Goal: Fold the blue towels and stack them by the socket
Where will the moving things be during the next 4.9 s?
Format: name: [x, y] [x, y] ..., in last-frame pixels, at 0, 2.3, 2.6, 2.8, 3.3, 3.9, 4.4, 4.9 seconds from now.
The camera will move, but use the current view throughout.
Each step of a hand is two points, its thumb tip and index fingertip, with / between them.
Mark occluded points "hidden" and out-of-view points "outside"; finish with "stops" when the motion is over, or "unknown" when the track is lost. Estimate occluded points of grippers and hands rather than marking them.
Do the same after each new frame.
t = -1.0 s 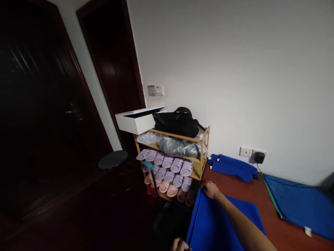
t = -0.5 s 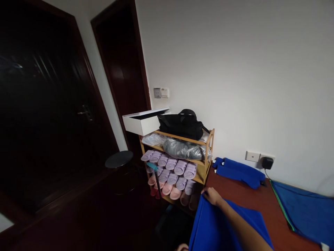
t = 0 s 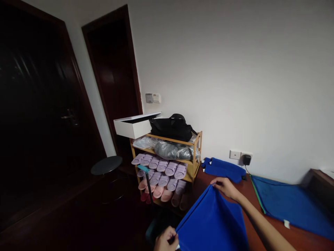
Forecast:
royal blue towel with white tag: [213, 223] [228, 229] [231, 233] stops
right hand: [212, 184]/[210, 184] outside/[258, 246] outside/[267, 244] outside [270, 246]/[266, 233] [255, 215]/[257, 207] [255, 218]/[256, 209] [256, 218]/[257, 209]

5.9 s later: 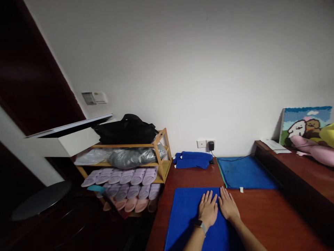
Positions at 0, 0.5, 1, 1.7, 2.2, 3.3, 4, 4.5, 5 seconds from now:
left hand: [217, 203]/[217, 193] [182, 199]/[179, 190] [184, 198]/[181, 189] [192, 207]/[187, 197] [186, 207]/[181, 197] [184, 217]/[178, 203] [212, 228]/[209, 209] [185, 233]/[179, 217] [178, 235]/[172, 218]
right hand: [220, 197]/[221, 188] [219, 196]/[221, 187] [221, 203]/[222, 194] [221, 203]/[222, 193] [221, 211]/[223, 200] [221, 210]/[222, 199] [224, 234]/[225, 218] [224, 235]/[225, 219] [226, 246]/[226, 228]

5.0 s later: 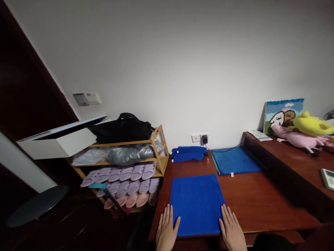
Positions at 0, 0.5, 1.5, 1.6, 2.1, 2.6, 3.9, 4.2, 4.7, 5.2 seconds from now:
left hand: [177, 219]/[171, 206] [217, 215]/[214, 199] [181, 219]/[177, 206] [180, 219]/[177, 206] [210, 188]/[209, 179] [195, 183]/[193, 176] [184, 188]/[179, 181] [180, 188]/[176, 181] [173, 187]/[171, 182] [183, 183]/[180, 177]
right hand: [219, 222]/[219, 208] [219, 221]/[219, 208] [212, 183]/[213, 176] stops

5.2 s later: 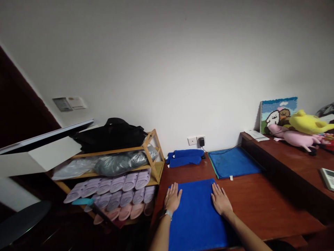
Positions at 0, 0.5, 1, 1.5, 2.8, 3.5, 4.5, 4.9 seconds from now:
left hand: [181, 190]/[178, 183] [206, 198]/[204, 186] [182, 208]/[177, 197] [182, 208]/[176, 198] [172, 217]/[169, 205] [195, 229]/[192, 213] [224, 240]/[221, 219] [175, 246]/[174, 226]
right hand: [212, 194]/[212, 185] [213, 194]/[213, 185] [213, 194]/[213, 184] [216, 206]/[217, 195] [215, 206]/[216, 195] [218, 218]/[218, 205] [224, 236]/[220, 220] [222, 236]/[220, 219]

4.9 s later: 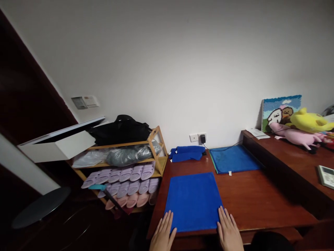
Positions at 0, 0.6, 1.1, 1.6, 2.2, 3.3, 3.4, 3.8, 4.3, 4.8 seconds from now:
right hand: [217, 223]/[217, 209] [218, 215]/[217, 203] [215, 205]/[214, 194] [214, 202]/[214, 192] [211, 194]/[213, 185] [210, 188]/[212, 180] [210, 188]/[212, 180] [210, 188]/[212, 180] [210, 187]/[212, 180] [208, 182]/[210, 175]

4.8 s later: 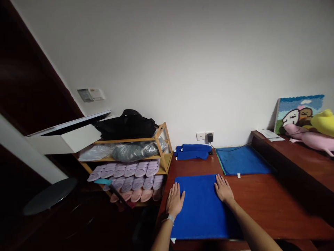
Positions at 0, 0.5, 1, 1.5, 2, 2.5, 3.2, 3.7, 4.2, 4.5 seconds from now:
left hand: [184, 192]/[179, 184] [208, 186]/[206, 177] [184, 184]/[180, 177] [191, 182]/[186, 175] [201, 184]/[198, 177] [185, 184]/[180, 178] [211, 184]/[209, 176] [184, 182]/[181, 176] [180, 181]/[177, 176] [204, 182]/[201, 175]

